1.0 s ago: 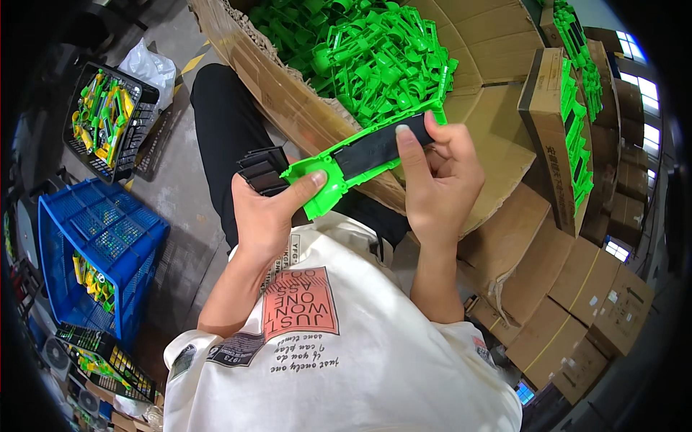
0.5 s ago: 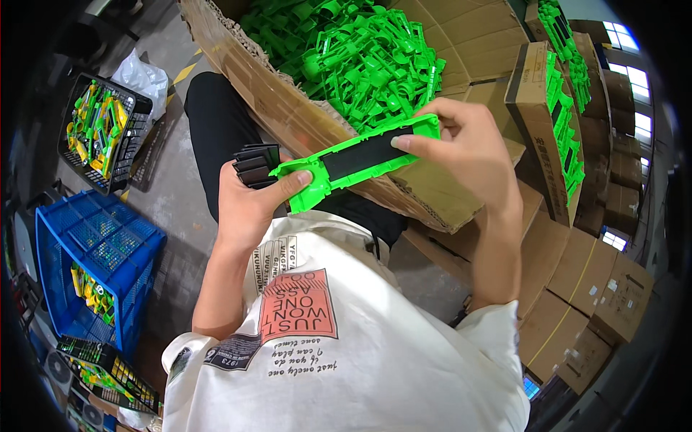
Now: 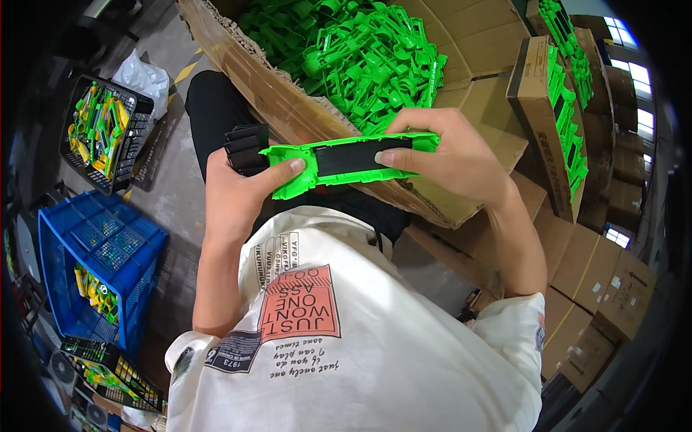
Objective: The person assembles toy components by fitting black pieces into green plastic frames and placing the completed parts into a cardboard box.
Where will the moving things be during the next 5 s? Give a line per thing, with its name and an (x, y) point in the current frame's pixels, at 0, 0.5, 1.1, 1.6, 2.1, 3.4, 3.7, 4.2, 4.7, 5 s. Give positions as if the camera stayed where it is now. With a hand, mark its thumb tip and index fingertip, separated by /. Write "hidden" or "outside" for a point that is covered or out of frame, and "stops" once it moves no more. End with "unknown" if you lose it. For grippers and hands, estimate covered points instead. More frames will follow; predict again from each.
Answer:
green plastic frame: (348, 162) (345, 171) (461, 99) (577, 158) hidden hidden hidden hidden hidden hidden
black rectangular strip: (362, 158) (357, 168) (472, 119) hidden hidden hidden hidden hidden hidden hidden
stack of black strips: (248, 149) (244, 147) (232, 149) (228, 155) (260, 161) (213, 138) (226, 152) (283, 195) (284, 191) (298, 204)
green plastic frame: hidden hidden hidden hidden hidden (388, 207) (364, 212) (370, 215) stops
black rectangular strip: hidden hidden hidden hidden (275, 194) (279, 157) (313, 151) (318, 138) (321, 131) (323, 130)
left hand: (299, 168)/(286, 153) (289, 165)/(279, 153) (248, 134)/(254, 129) (246, 138)/(250, 137) (270, 177)/(273, 157) (272, 143)/(257, 132) (288, 141)/(269, 119) (291, 159)/(302, 114) (292, 164)/(296, 111) (300, 173)/(319, 137)
right hand: (384, 157)/(402, 144) (390, 163)/(397, 162) (480, 148)/(495, 129) (588, 132)/(589, 139) (356, 52)/(357, 50) (338, 158)/(336, 143) (318, 161)/(344, 159) (322, 159)/(343, 160) (325, 155)/(340, 156) (334, 146)/(331, 143)

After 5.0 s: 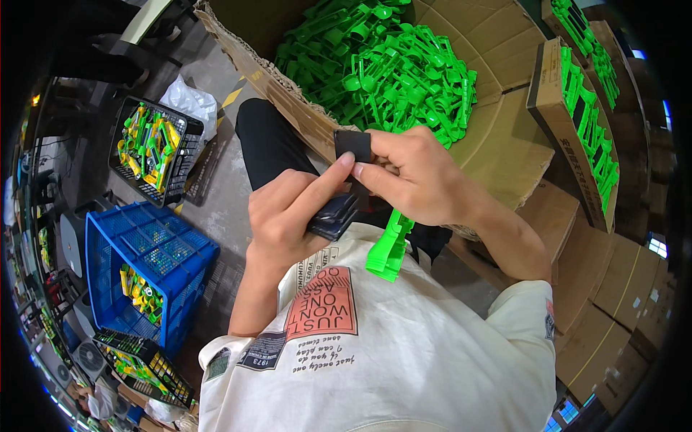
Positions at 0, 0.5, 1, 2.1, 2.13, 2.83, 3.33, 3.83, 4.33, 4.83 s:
stack of black strips: (333, 216) (305, 233) (305, 203) (302, 191) (303, 190) (296, 173) (305, 169) (299, 159) (280, 166) (298, 190)
green plastic frame: (398, 225) (385, 211) (384, 178) (393, 180) (394, 181) (383, 180) (384, 183) (391, 202) (634, 177) hidden
black rectangular strip: (353, 153) (366, 127) (415, 173) (405, 173) (405, 174) (393, 178) (392, 181) (403, 203) hidden hidden
left hand: (335, 190)/(348, 159) (351, 239)/(337, 209) (348, 198)/(338, 195) (348, 189)/(337, 184) (347, 190)/(336, 185) (336, 174)/(320, 164) (341, 175)/(323, 159) (340, 165)/(325, 156) (306, 152)/(304, 150) (310, 165)/(313, 167)
right hand: (362, 167)/(360, 165) (367, 133)/(386, 140) (409, 180)/(439, 143) (430, 159)/(446, 152) (430, 159)/(449, 149) (411, 173)/(428, 162) (416, 185)/(422, 176) (420, 231)/(426, 192) (630, 166)/(633, 182) (626, 143)/(624, 144)

